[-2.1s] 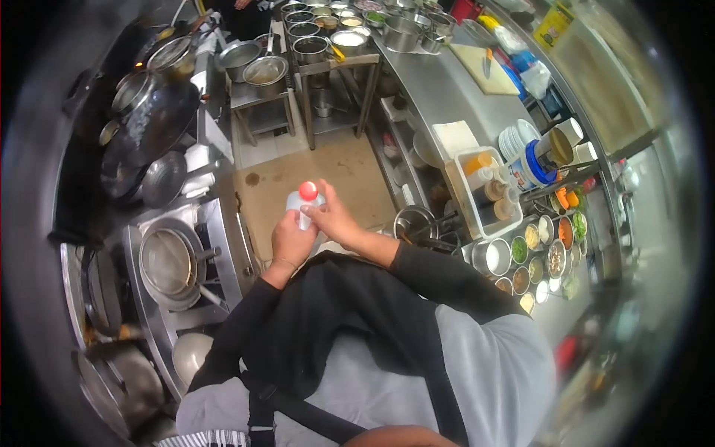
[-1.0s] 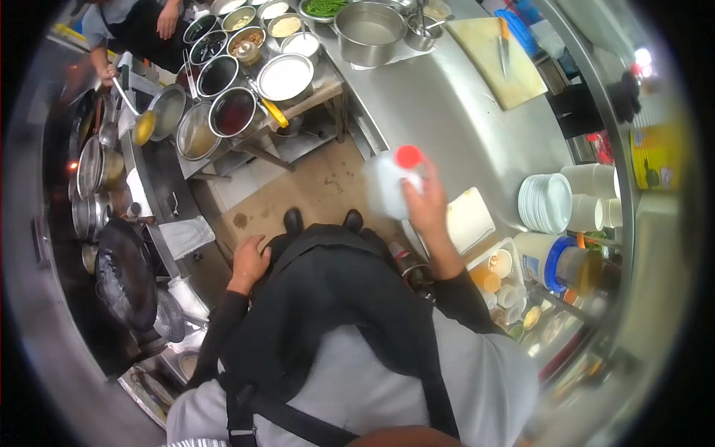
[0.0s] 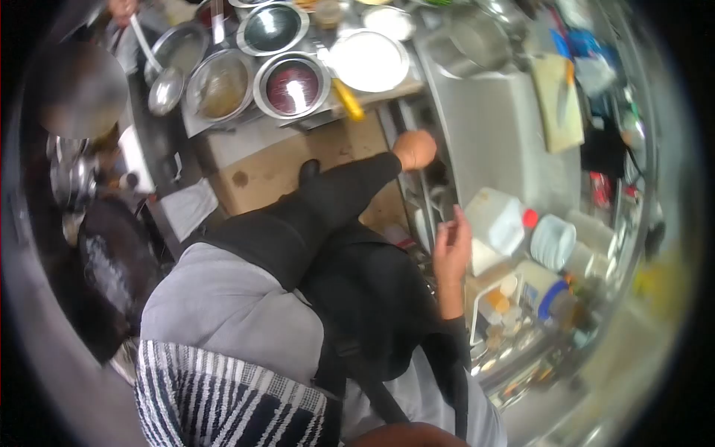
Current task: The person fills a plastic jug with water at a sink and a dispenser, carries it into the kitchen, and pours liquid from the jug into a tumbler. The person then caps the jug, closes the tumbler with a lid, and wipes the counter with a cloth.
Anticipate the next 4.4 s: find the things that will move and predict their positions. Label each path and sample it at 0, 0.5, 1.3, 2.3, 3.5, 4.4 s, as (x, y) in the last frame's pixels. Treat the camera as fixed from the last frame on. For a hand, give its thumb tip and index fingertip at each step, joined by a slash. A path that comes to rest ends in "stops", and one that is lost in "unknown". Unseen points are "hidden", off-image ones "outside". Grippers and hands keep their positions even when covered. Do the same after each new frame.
green steel tumbler: hidden hidden hidden (414, 154) (327, 246) (334, 340)
round dark tumbler lid: hidden hidden hidden (408, 145) (337, 241) (453, 279)
left hand: (425, 154)/(421, 153) (239, 208)/(238, 209) (257, 215)/(259, 203) (280, 217)/(279, 202) (341, 254)/(323, 215) (344, 340)/(309, 330)
right hand: (443, 227)/(457, 208) (395, 204)/(398, 192) (414, 134)/(420, 133) (400, 148)/(421, 132) (324, 265)/(325, 220) (520, 295)/(479, 247)

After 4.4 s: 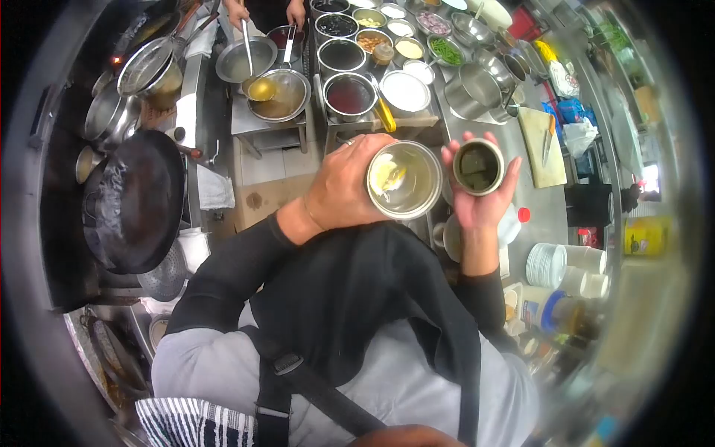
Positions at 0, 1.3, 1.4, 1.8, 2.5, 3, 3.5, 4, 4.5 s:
green steel tumbler: (403, 180) (629, 280) (632, 277) (653, 265) (672, 248) hidden hidden hidden (457, 337)
left hand: (404, 202)/(396, 142) (602, 243)/(629, 172) (607, 247)/(638, 172) (615, 272)/(669, 163) unknown
right hand: (525, 165)/(489, 136) (438, 259)/(430, 262) (436, 262)/(429, 267) (435, 248)/(427, 253) (420, 218)/(414, 224) (409, 202)/(404, 208) (405, 197)/(401, 203) (406, 200)/(401, 206) (426, 242)/(417, 246)

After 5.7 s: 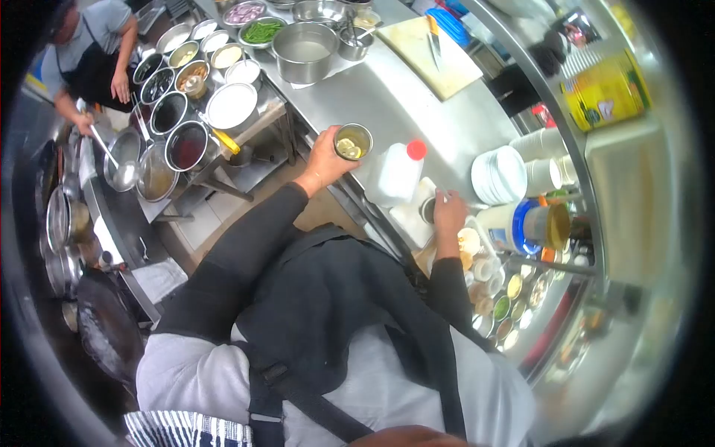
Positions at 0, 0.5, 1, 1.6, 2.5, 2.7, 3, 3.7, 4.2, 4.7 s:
left hand: (358, 161)/(343, 130) (382, 140)/(395, 119) (417, 157)/(420, 153) (418, 166)/(422, 159) (420, 161)/(421, 155) (417, 165)/(420, 159) (415, 166)/(420, 159) (415, 143)/(415, 136) (274, 144)/(281, 151) (252, 160)/(259, 167)
right hand: (439, 189)/(448, 193) (400, 175)/(413, 180) (409, 171)/(426, 170) (402, 170)/(418, 167) (404, 175)/(419, 172) (412, 175)/(424, 170) (404, 174)/(424, 171) (407, 169)/(422, 166) (405, 154)/(418, 142) (391, 148)/(397, 133)

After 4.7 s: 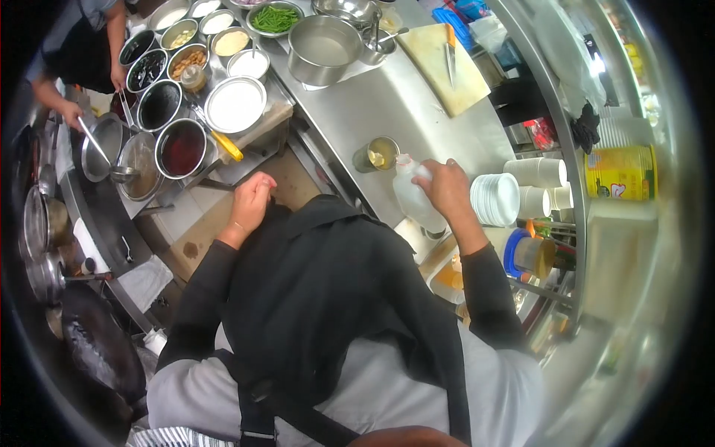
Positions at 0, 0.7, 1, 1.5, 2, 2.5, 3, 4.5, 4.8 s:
translucent white plastic jug: (417, 196) (423, 203) (423, 202) (422, 202) (422, 202) (422, 202) (423, 201) (405, 206) (407, 205)
left hand: (266, 180)/(272, 186) (259, 179)/(265, 184) (258, 178)/(263, 183) (255, 177)/(261, 183) (254, 177)/(259, 183) (256, 177)/(260, 182) (258, 176)/(261, 180) (430, 187)/(434, 170) (429, 188)/(431, 176)
right hand: (416, 182)/(423, 167) (417, 182)/(423, 170) (415, 180)/(422, 168) (415, 181)/(421, 167) (415, 181)/(422, 166) (415, 181)/(422, 167) (416, 180)/(421, 164) (417, 197)/(431, 192) (418, 199)/(432, 193)

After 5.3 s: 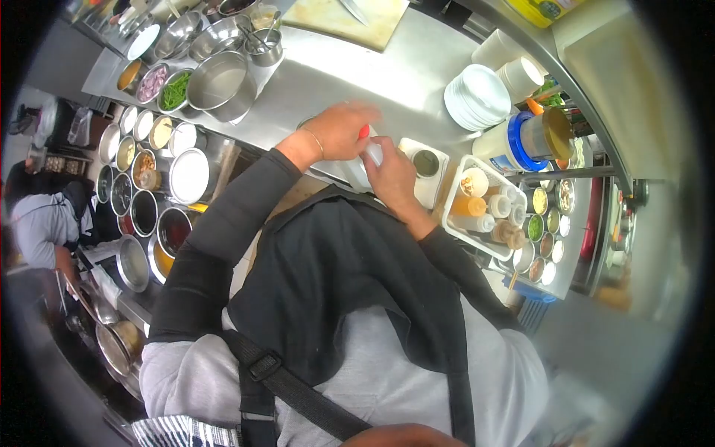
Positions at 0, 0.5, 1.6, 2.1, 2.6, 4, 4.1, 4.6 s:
translucent white plastic jug: (355, 168) (358, 167) (358, 170) (362, 165) (364, 157) (307, 236) (301, 242) (307, 229)
red jug cap: (364, 132) hidden hidden hidden (355, 128) (302, 203) (297, 212) (300, 209)
left hand: (361, 138)/(371, 127) (362, 137)/(368, 127) (356, 133)/(352, 127) (359, 134)/(358, 126) (373, 157)/(355, 158) (258, 284)/(258, 279) (256, 292)/(256, 288) (268, 304)/(267, 303)
right hand: (365, 156)/(376, 142) (363, 156)/(374, 141) (365, 155)/(378, 145) (364, 155)/(378, 146) (415, 170)/(414, 139) (315, 229)/(326, 223) (309, 239)/(320, 230) (305, 228)/(315, 223)

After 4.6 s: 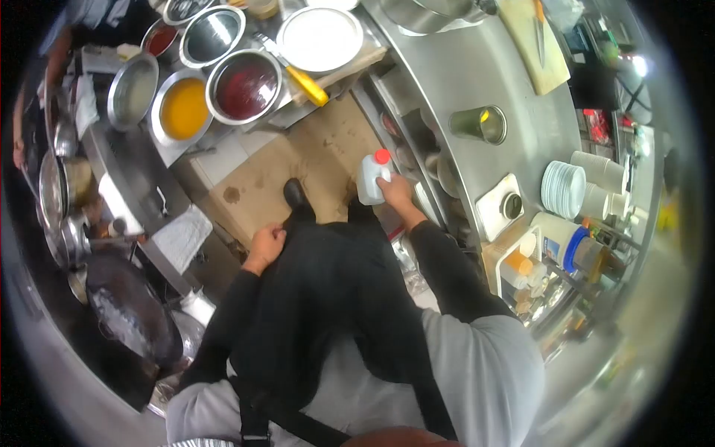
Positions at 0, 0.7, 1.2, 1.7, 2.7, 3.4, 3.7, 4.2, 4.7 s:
translucent white plastic jug: (374, 180) (342, 97) hidden hidden hidden hidden hidden hidden hidden
red jug cap: (382, 156) (341, 86) hidden hidden hidden hidden hidden hidden hidden
green steel tumbler: (479, 124) (479, 124) (479, 124) (479, 124) (479, 124) (479, 122) (482, 124) (594, 204) (648, 360)
round dark tumbler lid: (512, 206) (512, 206) (512, 206) (512, 206) (512, 206) (507, 202) (515, 203) (536, 221) (524, 217)
left hand: (284, 232)/(281, 228) (305, 252)/(302, 245) (302, 250)/(299, 244) (297, 247)/(293, 243) (348, 196)/(347, 181) (486, 152)/(482, 102) (489, 147)/(487, 107) (586, 248)/(634, 183) unknown
right hand: (377, 178)/(384, 179) (344, 102)/(351, 101) (322, 84)/(329, 81) (320, 99)/(329, 101) (405, 225)/(410, 200) (503, 212)/(519, 192) (512, 213)/(529, 198) (540, 220)/(550, 212) (530, 213)/(535, 209)

